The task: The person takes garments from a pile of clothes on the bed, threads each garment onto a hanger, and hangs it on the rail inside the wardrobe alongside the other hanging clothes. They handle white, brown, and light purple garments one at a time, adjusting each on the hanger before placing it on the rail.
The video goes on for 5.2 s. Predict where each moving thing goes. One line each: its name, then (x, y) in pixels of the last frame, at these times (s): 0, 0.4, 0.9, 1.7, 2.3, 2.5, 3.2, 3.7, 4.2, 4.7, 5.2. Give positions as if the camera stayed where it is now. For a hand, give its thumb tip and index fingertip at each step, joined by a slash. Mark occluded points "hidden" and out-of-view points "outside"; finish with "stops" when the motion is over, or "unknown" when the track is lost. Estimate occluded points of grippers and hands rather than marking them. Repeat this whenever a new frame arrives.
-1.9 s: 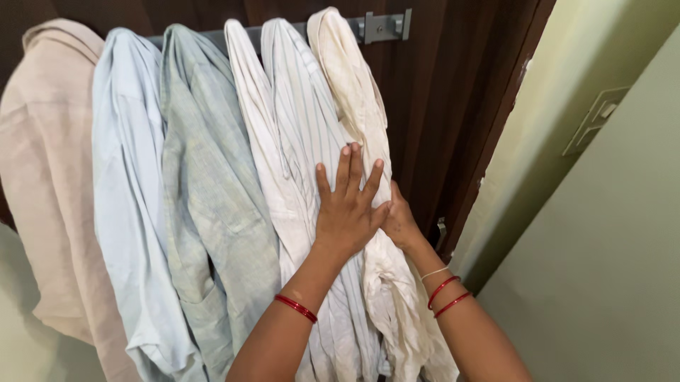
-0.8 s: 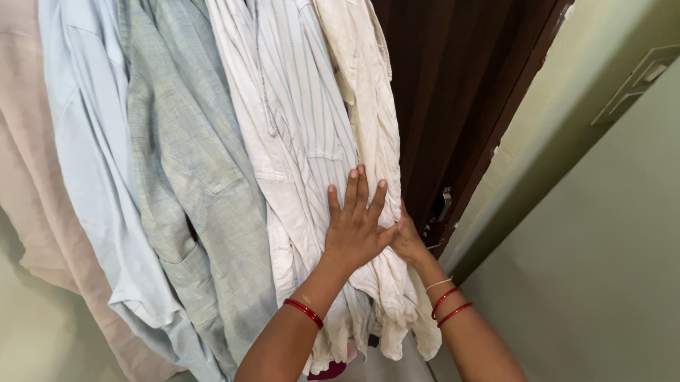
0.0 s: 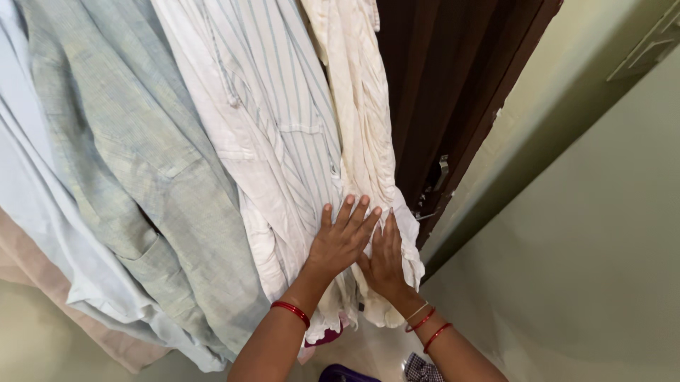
left hand: (370, 227)/(382, 203) (370, 237)/(378, 214) (356, 252)/(367, 230) (367, 282)/(368, 262) (381, 369)/(375, 339) outside/(387, 372) outside outside outside outside outside
right hand: (353, 250)/(376, 219) (355, 259)/(373, 228) (349, 269)/(363, 240) (365, 296)/(369, 268) (375, 376)/(380, 348) outside outside outside outside outside outside

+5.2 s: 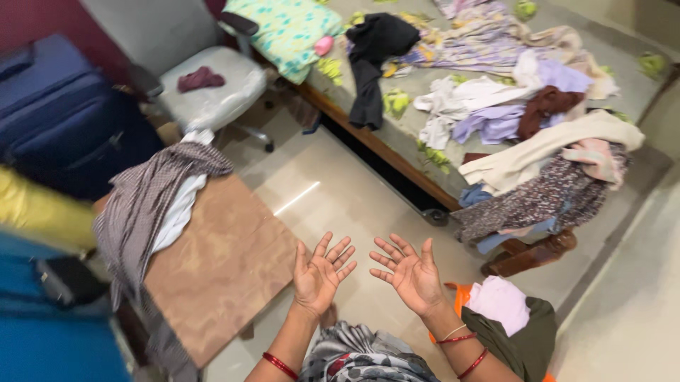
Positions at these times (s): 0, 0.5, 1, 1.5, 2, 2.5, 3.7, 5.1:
left hand: (298, 242)/(333, 231) (297, 182)/(332, 181) (324, 163)/(355, 170) (385, 125)/(412, 138) (428, 121)/(450, 135) (442, 111)/(461, 128) (457, 79)/(465, 100) (495, 93)/(480, 100)
right hand: (431, 240)/(390, 237) (427, 197)/(389, 193) (442, 193)/(406, 184) (498, 169)/(463, 156) (531, 168)/(496, 157) (534, 156)/(500, 145) (512, 102)/(492, 115) (489, 104)/(496, 106)

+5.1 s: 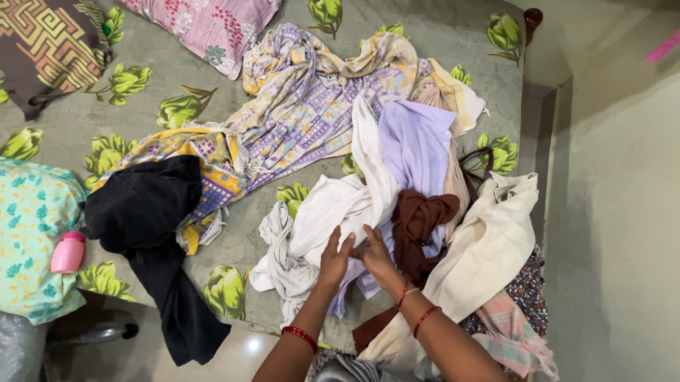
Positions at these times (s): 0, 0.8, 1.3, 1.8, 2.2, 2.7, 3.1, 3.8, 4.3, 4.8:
white shirt: (343, 207) (353, 217) (338, 237) (290, 260) (246, 268) (218, 311) (220, 364) outside outside outside
left hand: (351, 237)/(338, 229) (348, 274)/(343, 263) (328, 280)/(324, 268) (270, 260)/(228, 251) (204, 298)/(160, 286) (201, 368)/(164, 333) outside outside outside outside
right hand: (351, 250)/(362, 225) (372, 253)/(385, 244) (350, 272)/(373, 239) (301, 314)/(310, 262) (271, 289)/(285, 256) (174, 355)/(174, 321) outside outside outside outside

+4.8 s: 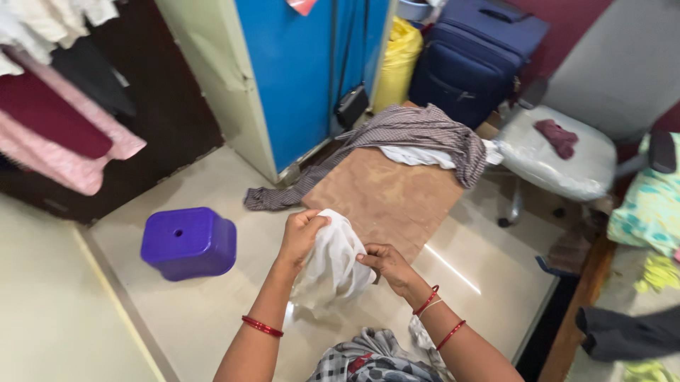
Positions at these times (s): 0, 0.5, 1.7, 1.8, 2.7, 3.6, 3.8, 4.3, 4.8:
white shirt: (333, 265) (296, 268) (271, 230) (262, 233) (145, 246) (113, 211) (105, 201) (55, 187) outside
left hand: (330, 218)/(337, 219) (294, 221)/(297, 228) (236, 195)/(223, 227) (230, 198)/(229, 225) (126, 206)/(131, 224) (85, 175)/(98, 179) (67, 174)/(81, 177) outside/(17, 159) outside
right hand: (358, 257)/(352, 258) (304, 207)/(295, 201) (231, 169)/(233, 177) (219, 175)/(222, 182) (119, 189)/(129, 198) (62, 138)/(81, 159) (53, 134)/(77, 157) (11, 137)/(20, 154) outside

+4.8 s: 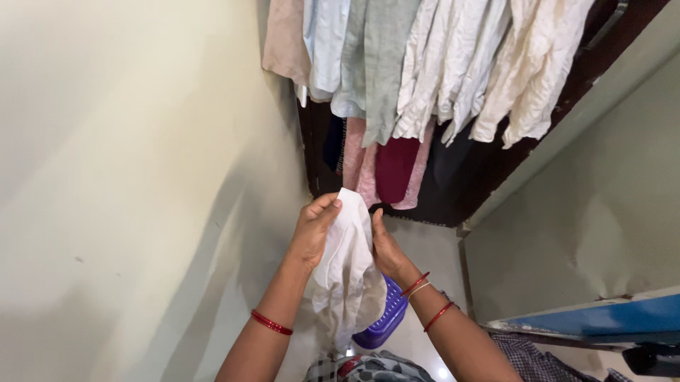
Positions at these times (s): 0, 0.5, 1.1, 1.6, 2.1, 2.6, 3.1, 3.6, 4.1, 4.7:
white shirt: (346, 265) (328, 238) (328, 227) (349, 217) (376, 219) (423, 204) (516, 172) (578, 130) (574, 113) (586, 100)
left hand: (342, 200)/(351, 197) (331, 182)/(341, 171) (343, 166)/(350, 155) (358, 161)/(366, 170) (383, 160)/(389, 166) (434, 157)/(443, 162) (547, 145)/(546, 150) (602, 88)/(606, 100) (646, 56)/(652, 62) (636, 37)/(651, 46)
right hand: (378, 201)/(343, 209) (362, 181)/(334, 184) (327, 212)/(331, 196) (352, 193)/(354, 185) (409, 186)/(391, 188) (452, 183)/(442, 182) (529, 184)/(518, 190) (608, 137)/(586, 148) (649, 100)/(639, 97) (669, 92)/(661, 89)

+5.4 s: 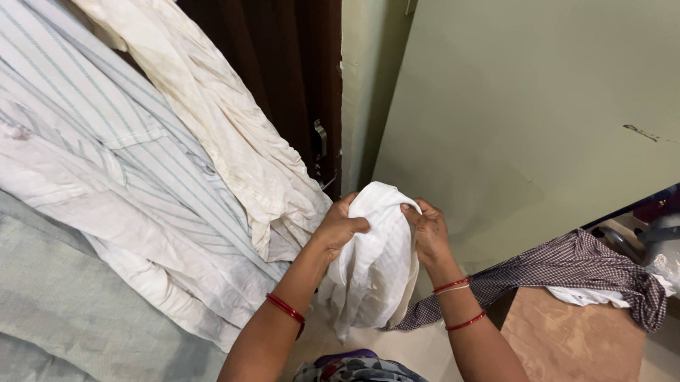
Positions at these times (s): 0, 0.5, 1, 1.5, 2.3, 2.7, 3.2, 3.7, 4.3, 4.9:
white shirt: (374, 257) (374, 253) (381, 244) (369, 240) (351, 207) (333, 181) (294, 127) (271, 81) (256, 72) (254, 88)
left hand: (369, 225)/(368, 196) (378, 206)/(385, 206) (379, 176)/(390, 172) (361, 166)/(349, 135) (323, 126)/(306, 94) (285, 69)/(272, 53) (232, 13)/outside outside (189, 1)/outside (213, 29)/outside
right hand: (403, 205)/(399, 207) (402, 205)/(395, 201) (418, 184)/(378, 182) (391, 197)/(368, 193) (344, 194)/(339, 156) (321, 147)/(320, 117) (266, 68)/(251, 9) outside outside (188, 7)/outside

